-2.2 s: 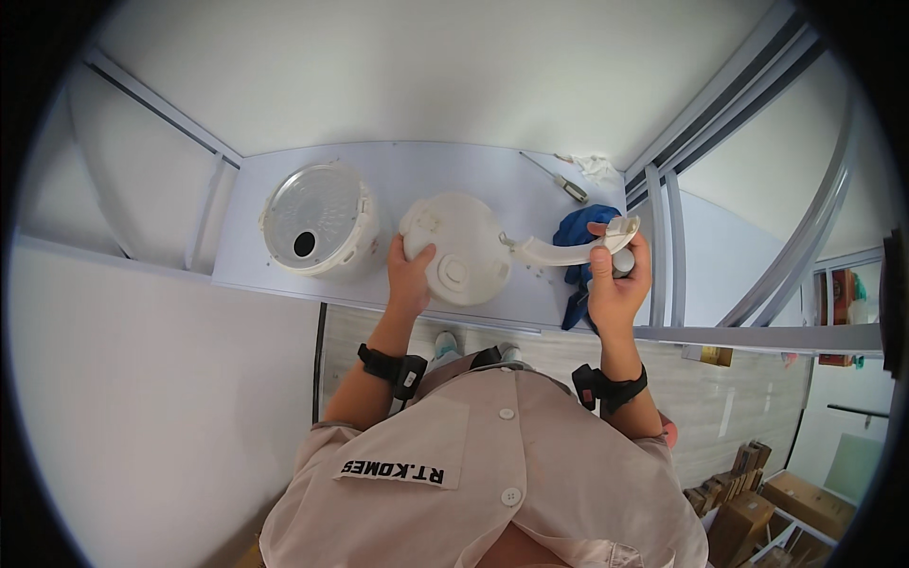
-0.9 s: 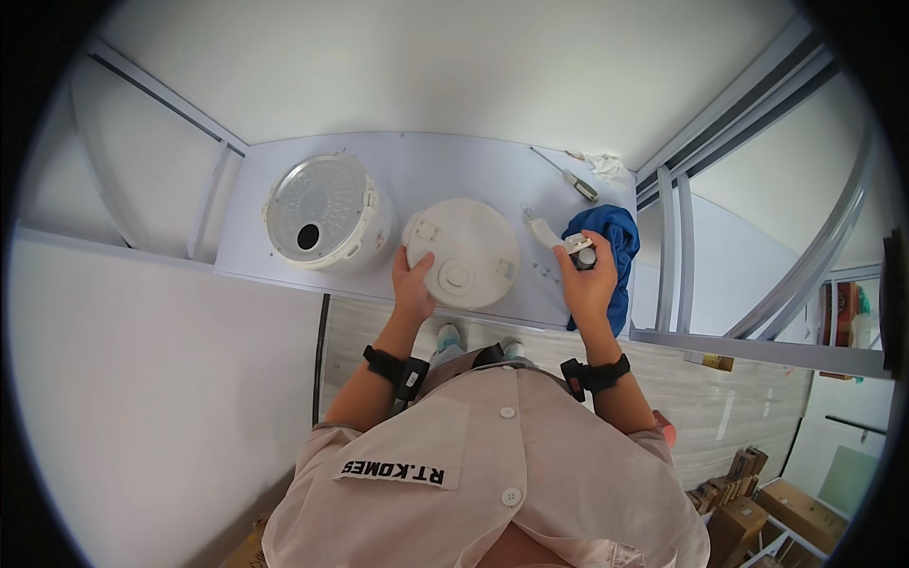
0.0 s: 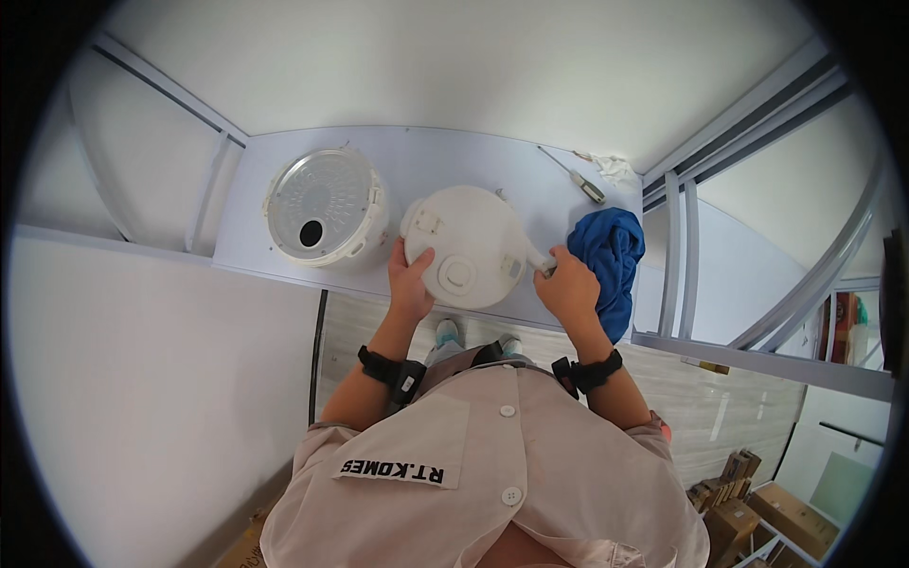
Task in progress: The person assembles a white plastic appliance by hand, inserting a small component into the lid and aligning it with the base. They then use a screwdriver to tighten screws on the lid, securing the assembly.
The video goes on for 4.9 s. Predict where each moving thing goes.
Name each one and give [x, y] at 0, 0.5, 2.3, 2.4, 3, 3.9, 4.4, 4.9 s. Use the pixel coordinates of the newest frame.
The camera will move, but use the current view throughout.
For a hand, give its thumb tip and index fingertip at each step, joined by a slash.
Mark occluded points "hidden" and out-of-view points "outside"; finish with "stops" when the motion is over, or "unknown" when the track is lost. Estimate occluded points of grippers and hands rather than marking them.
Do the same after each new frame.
round white plastic lid: [463, 247] [451, 261] [457, 227] stops
curved white plastic handle: [530, 247] [526, 228] [528, 202] stops
large gray-handled screwdriver: [550, 267] hidden [553, 257] [550, 257] [507, 274] [369, 268] [317, 264] [298, 254]
left hand: [428, 249]/[419, 226] [419, 265]/[408, 244] [440, 276]/[424, 253] [440, 277]/[427, 254] [416, 276]/[417, 262] [333, 256]/[332, 251] [344, 258]/[338, 252] [348, 260]/[339, 254]
right hand: [538, 272]/[553, 259] [515, 277]/[538, 264] [530, 248]/[538, 233] [528, 248]/[535, 232] [502, 289]/[503, 235] [371, 298]/[423, 213] [311, 285]/[357, 216] [288, 268]/[310, 210]

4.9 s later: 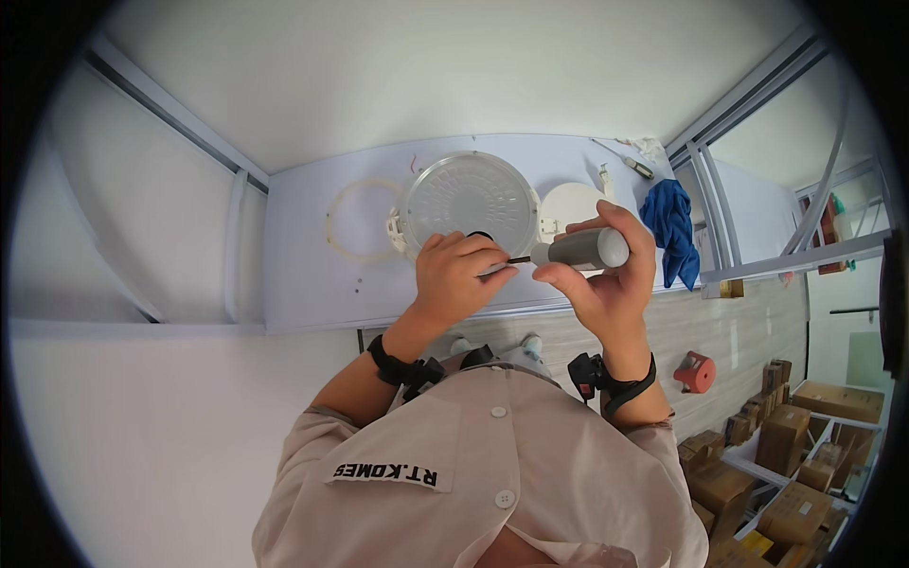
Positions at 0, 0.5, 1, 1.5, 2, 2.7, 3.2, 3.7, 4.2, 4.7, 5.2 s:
large gray-handled screwdriver: [567, 251] [558, 231] [551, 236] [558, 236] [558, 245] [564, 251] [550, 259] [544, 259] [536, 259] [548, 253] [548, 253]
left hand: [509, 268]/[500, 264] [509, 268]/[500, 262] [507, 268]/[498, 262] [508, 267]/[498, 263] [506, 265]/[498, 262] [505, 267]/[495, 267] [498, 279]/[489, 273] [495, 286]/[486, 281] stops
right hand: [530, 276]/[592, 201] [530, 250]/[579, 158] [537, 260]/[575, 187] [545, 257]/[571, 205] [547, 259]/[576, 205] [575, 264]/[587, 213] [554, 279]/[563, 220] [548, 274]/[569, 212] [540, 276]/[569, 210] [547, 268]/[572, 209] [540, 275]/[580, 195]

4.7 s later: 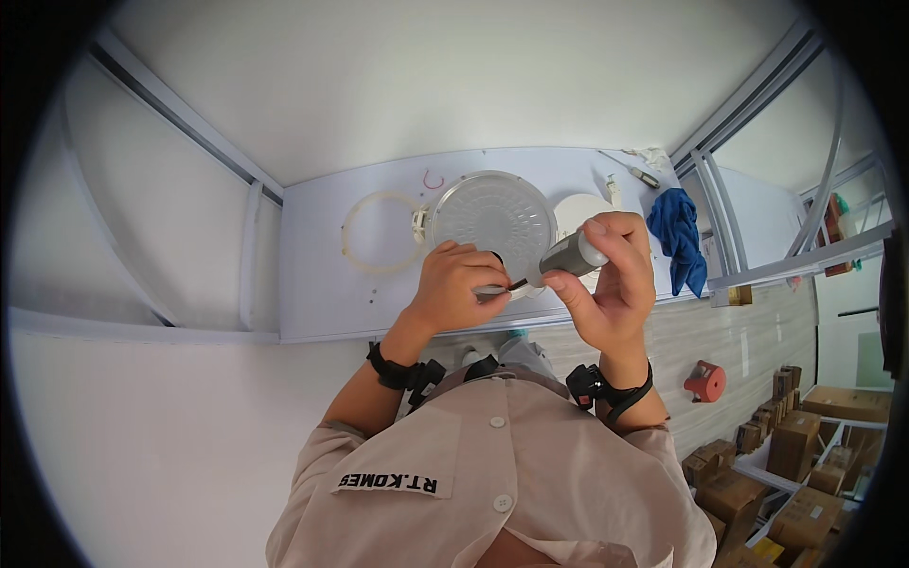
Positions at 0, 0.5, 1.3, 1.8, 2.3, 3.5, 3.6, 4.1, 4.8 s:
large gray-handled screwdriver: [558, 260] [558, 260] [631, 245] [655, 247] [648, 242] [600, 244] [599, 247] [598, 233] [587, 237]
left hand: [502, 294]/[499, 290] [503, 292]/[497, 290] [506, 280]/[500, 278] [522, 258]/[525, 253] [527, 266]/[529, 248] [524, 286]/[531, 264] stops
right hand: [558, 274]/[580, 217] [551, 282]/[587, 204] [642, 258]/[704, 206] [662, 254]/[717, 223] [647, 252]/[703, 220] [585, 259]/[648, 219] [581, 264]/[640, 219] [578, 250]/[631, 196] [581, 257]/[606, 202]

